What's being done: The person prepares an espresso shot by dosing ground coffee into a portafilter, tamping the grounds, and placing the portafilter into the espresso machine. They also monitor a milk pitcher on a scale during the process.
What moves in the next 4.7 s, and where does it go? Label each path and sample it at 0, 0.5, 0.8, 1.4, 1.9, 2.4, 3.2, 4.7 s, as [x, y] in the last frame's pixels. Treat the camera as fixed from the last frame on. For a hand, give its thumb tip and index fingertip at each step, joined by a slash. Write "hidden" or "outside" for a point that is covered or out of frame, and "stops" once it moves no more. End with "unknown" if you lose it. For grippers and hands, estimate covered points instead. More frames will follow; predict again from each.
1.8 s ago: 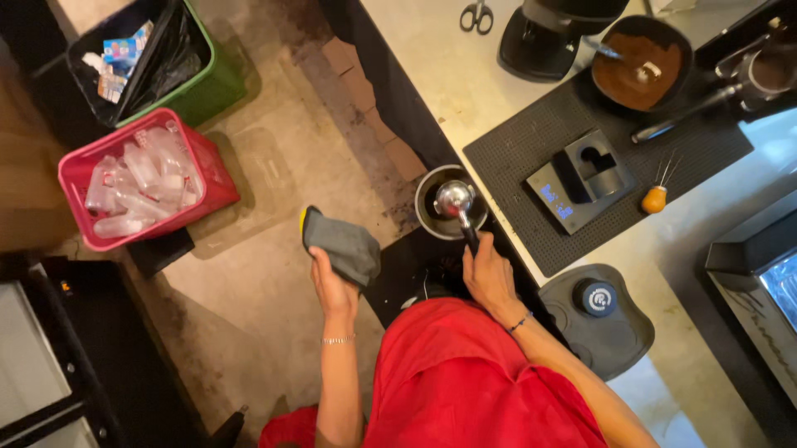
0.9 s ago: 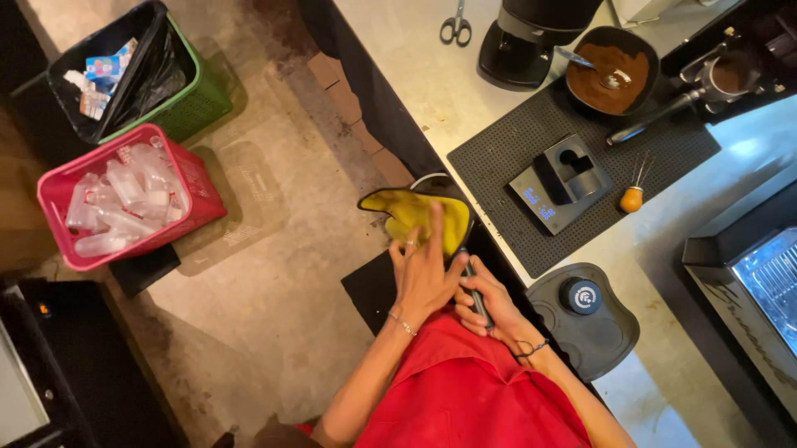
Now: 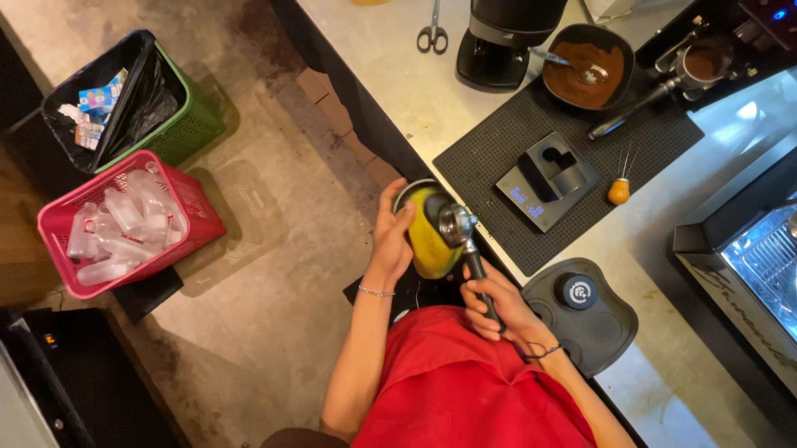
spouted portafilter with black handle: [467, 244] [477, 281] [479, 256] [490, 252] [579, 271] [637, 304] [659, 299] [659, 299]
yellow and grey cloth: [427, 233] [464, 237] [453, 255] [419, 282] [435, 250] [439, 244] [448, 249] [448, 249]
left hand: [409, 203]/[406, 182] [453, 248]/[474, 245] [450, 216]/[459, 210] [425, 230]/[423, 220] [432, 229]/[433, 215] [435, 229]/[440, 223] [465, 224]/[460, 223] [458, 222]/[453, 226]
right hand: [466, 282]/[461, 274] [480, 304]/[468, 295] [473, 292]/[466, 281] [485, 298]/[488, 293] [553, 312]/[560, 294] [627, 324]/[634, 318] [652, 244]/[657, 236] [656, 111]/[648, 131]

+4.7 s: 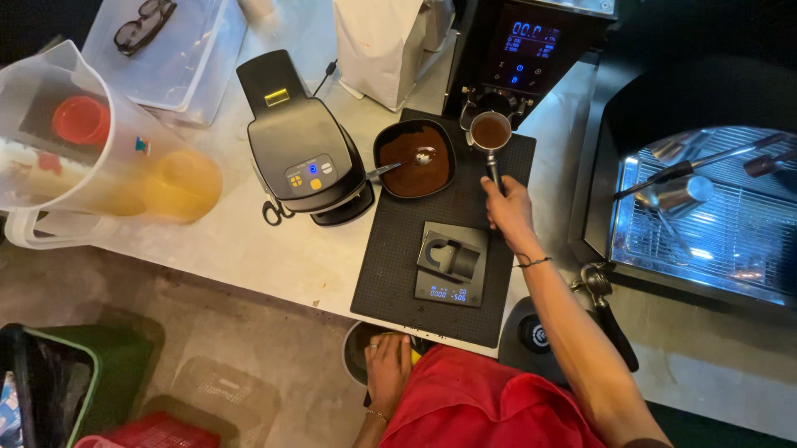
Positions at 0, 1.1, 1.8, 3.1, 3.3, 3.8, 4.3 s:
coffee-filled portafilter with black handle: [492, 149] [473, 264] stops
metal spoon: [398, 165] [398, 165] [377, 175] [507, 193] [520, 241] [503, 244] [506, 189]
right hand: [485, 176]/[492, 195] [487, 263]/[497, 280] [387, 182]/[373, 159] [522, 187]/[518, 182] [532, 235]/[530, 229] [516, 238]/[512, 232] [526, 182]/[521, 180]

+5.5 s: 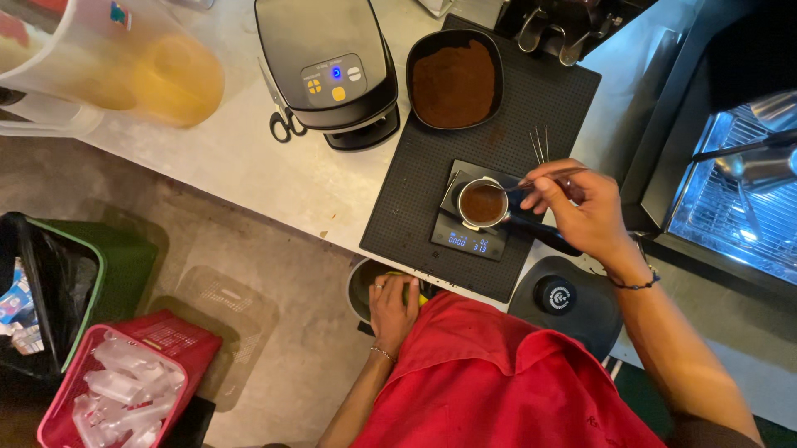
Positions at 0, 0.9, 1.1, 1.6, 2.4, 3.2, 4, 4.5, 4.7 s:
coffee-filled portafilter with black handle: [503, 215] [503, 215] [503, 215] [503, 215] [542, 232] [534, 355] [524, 344] stops
metal spoon: [529, 185] [519, 75] [523, 80] [482, 93] [518, 136] stops
needle distribution tool with orange handle: [543, 156] [543, 156] [543, 156] [543, 156] [543, 156] [543, 156] [543, 156] [549, 173] [572, 213]
left hand: [416, 281]/[413, 283] [415, 282]/[411, 284] [415, 281]/[414, 284] [416, 281]/[412, 284] [417, 284]/[416, 286] [458, 340]/[459, 345] [527, 391]/[524, 390] [530, 374]/[514, 381] [529, 380]/[513, 388]
right hand: [538, 178]/[529, 176] [529, 81]/[525, 70] [542, 74]/[539, 70] [520, 120]/[528, 100] [544, 261]/[542, 251] [539, 380]/[530, 377] [536, 359]/[538, 361] [538, 183]/[560, 171] [562, 226]/[579, 210]

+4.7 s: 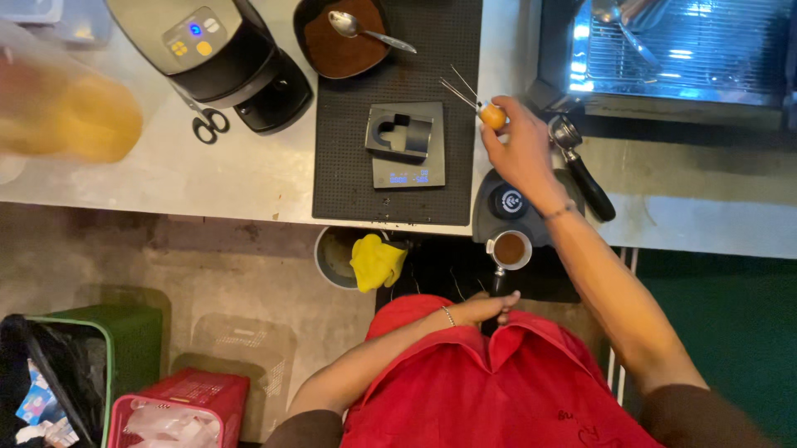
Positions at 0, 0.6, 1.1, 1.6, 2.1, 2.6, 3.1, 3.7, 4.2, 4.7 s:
needle distribution tool with orange handle: [489, 113] [526, 261] [521, 248] [513, 256] [520, 264] [532, 250] [521, 244] [518, 243] [539, 250] [562, 283]
right hand: [486, 130]/[495, 108] [528, 274]/[520, 257] [519, 260]/[518, 247] [515, 267]/[513, 254] [521, 272]/[520, 257] [528, 258]/[524, 242] [520, 254]/[518, 243] [516, 257]/[522, 252] [536, 256]/[533, 241] [556, 294]/[562, 269]

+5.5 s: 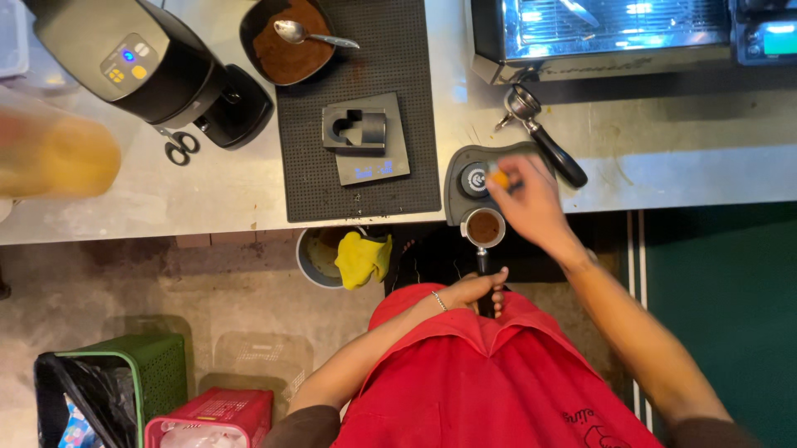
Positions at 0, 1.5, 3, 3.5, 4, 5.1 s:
needle distribution tool with orange handle: [499, 178] [448, 98] stops
round black coffee leveler with white logo: [477, 179] [477, 179] [477, 179] [489, 216] [486, 229] [485, 195]
left hand: [511, 272]/[502, 288] [505, 323]/[497, 288] [510, 284]/[509, 296] stops
right hand: [487, 183]/[500, 170] [482, 257]/[486, 275] [484, 191]/[503, 151] [487, 240]/[461, 202] [483, 226]/[480, 226] [472, 223]/[468, 181]

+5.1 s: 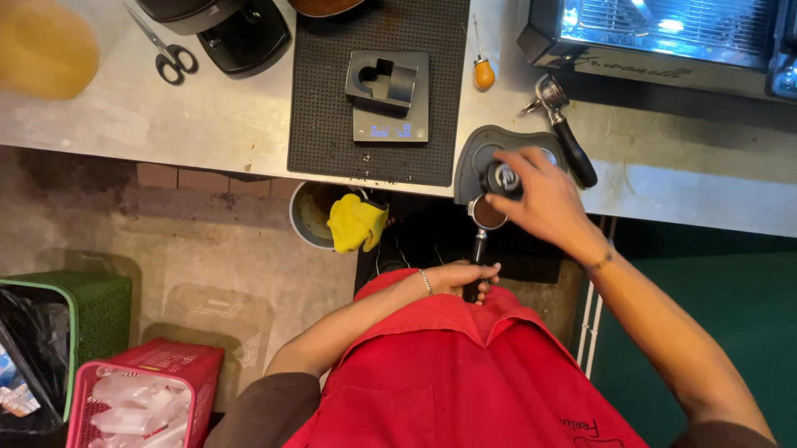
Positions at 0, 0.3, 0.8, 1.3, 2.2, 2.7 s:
coffee-filled portafilter with black handle: [483, 230] [483, 226] [489, 234] [395, 199] [229, 45] [230, 37]
round black coffee leveler with white logo: [504, 178] [496, 162] [496, 162] [496, 162] hidden hidden
left hand: [501, 271]/[499, 282] [504, 269]/[501, 281] [480, 279]/[462, 275] [443, 227]/[438, 216] [323, 170]/[324, 195] [326, 169]/[329, 192]
right hand: [490, 204]/[494, 160] [511, 190]/[516, 167] [478, 264]/[482, 280] [411, 235]/[425, 247] [221, 63]/[234, 70] [222, 58]/[235, 65]

